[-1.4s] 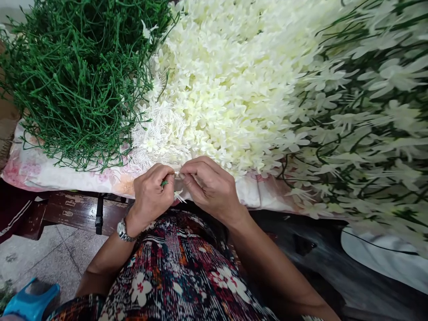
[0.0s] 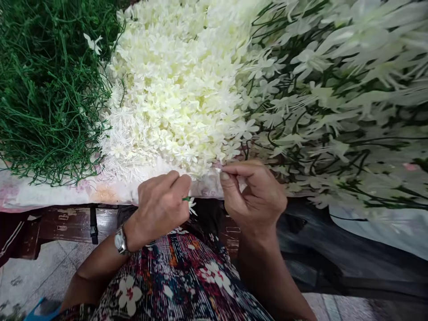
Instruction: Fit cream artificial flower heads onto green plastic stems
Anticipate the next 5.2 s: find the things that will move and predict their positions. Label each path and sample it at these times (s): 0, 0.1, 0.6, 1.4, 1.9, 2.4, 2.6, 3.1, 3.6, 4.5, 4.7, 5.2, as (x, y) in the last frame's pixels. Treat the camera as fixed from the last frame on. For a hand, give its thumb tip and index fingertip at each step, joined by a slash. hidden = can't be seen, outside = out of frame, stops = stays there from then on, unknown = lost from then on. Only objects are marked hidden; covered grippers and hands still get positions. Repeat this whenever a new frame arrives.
green plastic stem with cream flower: (188, 201) (199, 193) (201, 184) (145, 198) (147, 201) (152, 203) (157, 208) (141, 211) (116, 209) (139, 219) (141, 220) (149, 222)
cream flower head: hidden hidden hidden (165, 185) (165, 186) (170, 188) (176, 190) (159, 190) (135, 187) (157, 201) (158, 200) (163, 205)
small white plastic stamen: (217, 169) (218, 166) (204, 168) (204, 181) (187, 186) (187, 182) hidden hidden hidden hidden hidden hidden
left hand: (181, 188)/(187, 186) (193, 184)/(195, 181) (190, 178)/(194, 180) (164, 186)/(164, 183) (165, 188)/(163, 186) (172, 190)/(171, 187) (176, 195)/(178, 189) (159, 191)/(160, 191) (135, 190)/(134, 186) (156, 204)/(159, 200) (158, 203)/(160, 200) (162, 206)/(165, 205)
right hand: (222, 176)/(223, 173) (223, 176)/(222, 172) (211, 180)/(206, 177) (211, 187)/(208, 184) (196, 190)/(190, 186) (195, 187)/(189, 180) (188, 194)/(178, 188) (185, 196)/(176, 189) (182, 185)/(178, 182) (169, 204)/(161, 196) (170, 206)/(160, 197) (172, 206)/(164, 199)

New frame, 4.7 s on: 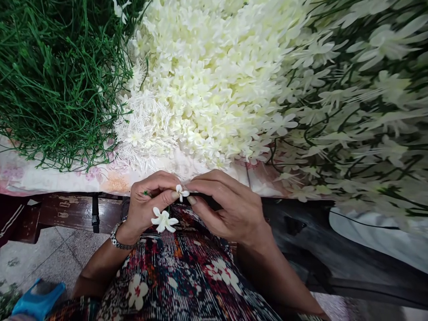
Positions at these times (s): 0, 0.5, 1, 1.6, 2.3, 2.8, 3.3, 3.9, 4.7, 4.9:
green plastic stem with cream flower: (163, 212) (170, 215) (157, 210) (163, 215) (174, 212) (184, 212) (183, 204) (196, 205) (191, 209) (190, 209)
cream flower head: (181, 193) (185, 197) (179, 193) (179, 193) (190, 190) (192, 192) (200, 215) (203, 201) (198, 196) (197, 195)
left hand: (181, 195)/(185, 192) (185, 198)/(191, 198) (179, 194)/(183, 190) (181, 196)/(181, 188) (184, 193)/(185, 185) (187, 194)/(192, 192) (184, 196)/(194, 191) (189, 199)/(196, 197) (182, 195)/(184, 198) (184, 195)/(190, 194)
right hand: (192, 199)/(184, 188) (193, 199)/(186, 192) (196, 204)/(193, 200) (186, 198)/(182, 195) (195, 192)/(194, 193) (196, 195)/(195, 193) (205, 212)/(203, 213) (204, 199)/(205, 201) (203, 200)/(201, 199) (202, 201)/(199, 198)

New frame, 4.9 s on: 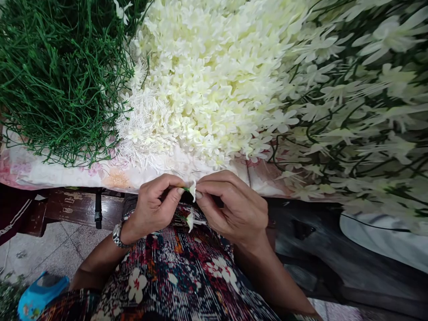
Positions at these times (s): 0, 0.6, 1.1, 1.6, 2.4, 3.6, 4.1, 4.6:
green plastic stem with cream flower: (186, 203) (180, 216) (176, 217) (175, 219) (173, 219) (175, 201) (174, 206) (169, 209)
cream flower head: (193, 190) (188, 189) (187, 189) (186, 189) (183, 186) (183, 190) stops
left hand: (181, 189)/(187, 189) (179, 190)/(186, 191) (179, 187)/(185, 190) (178, 188)/(185, 191) (177, 187)/(182, 187) (175, 187)/(181, 187) (175, 187)/(179, 191) (173, 189)/(179, 193)
right hand: (199, 196)/(195, 193) (195, 192)/(190, 191) (192, 192)/(187, 190) (191, 193)/(186, 191) (188, 190)/(184, 187) (189, 192)/(184, 191) (185, 194)/(181, 194) (186, 192)/(179, 192)

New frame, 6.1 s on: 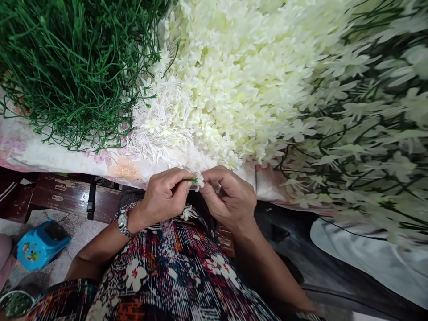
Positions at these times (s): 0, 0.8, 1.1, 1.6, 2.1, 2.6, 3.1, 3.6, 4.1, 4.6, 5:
green plastic stem with cream flower: (187, 202) (188, 210) (179, 213) (178, 216) (179, 216) (191, 211) (186, 206) (186, 201) (175, 207) (178, 205) (178, 205)
cream flower head: (198, 181) (195, 183) (193, 180) (194, 183) (193, 181) (200, 184) (194, 186) (192, 183) (191, 187) (192, 184) (190, 183)
left hand: (190, 182)/(197, 183) (190, 180)/(194, 187) (189, 180)/(188, 185) (187, 182)/(186, 191) (188, 180)/(191, 189) (188, 184)/(193, 185) (185, 183)/(193, 190) (184, 181)/(188, 190) (182, 184)/(189, 192) (181, 183)/(187, 191) (180, 182)/(186, 190)
right hand: (201, 184)/(200, 183) (199, 184)/(197, 183) (202, 188)/(204, 180) (200, 187)/(196, 187) (199, 185)/(193, 186) (206, 186)/(202, 187) (200, 187)/(197, 187) (197, 184)/(193, 184) (199, 192)/(195, 187) (196, 188)/(193, 188) (195, 186)/(191, 187)

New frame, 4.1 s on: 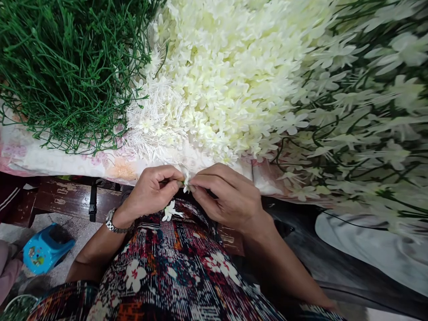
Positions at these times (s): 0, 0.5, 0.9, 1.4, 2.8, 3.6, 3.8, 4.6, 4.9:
small white plastic stamen: hidden hidden hidden hidden hidden hidden hidden (229, 171) (225, 185)
left hand: (177, 183)/(185, 190) (177, 181)/(183, 190) (176, 181)/(182, 189) (180, 180)/(184, 185) (169, 168)/(174, 155) (155, 169)/(161, 168) (156, 167)/(161, 167) (186, 173)/(192, 175) (207, 161)/(220, 155)

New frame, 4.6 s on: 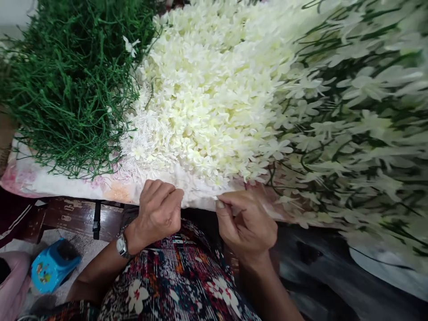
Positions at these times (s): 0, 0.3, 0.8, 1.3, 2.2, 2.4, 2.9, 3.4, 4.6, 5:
cream flower head: hidden hidden hidden (207, 196) (193, 210) (192, 210) (191, 214) (178, 206) (176, 214) (176, 204)
small white plastic stamen: (217, 199) (213, 213) (223, 219) (219, 200) hidden hidden hidden hidden hidden hidden
left hand: (176, 198)/(182, 200) (194, 189)/(206, 183) (214, 183)/(214, 187) (201, 195)/(206, 202) (184, 216)/(190, 218) (183, 216)/(191, 220) (182, 221)/(192, 217) (181, 208)/(179, 202) (173, 210)/(181, 213) (97, 178)/(99, 171)
right hand: (217, 202)/(218, 199) (217, 216)/(218, 212) (226, 221)/(229, 220) (224, 206)/(225, 205) (199, 214)/(196, 218) (197, 215)/(196, 218) (195, 218)/(194, 222) (186, 213)/(185, 219) (181, 213)/(175, 207) (180, 205)/(174, 203)

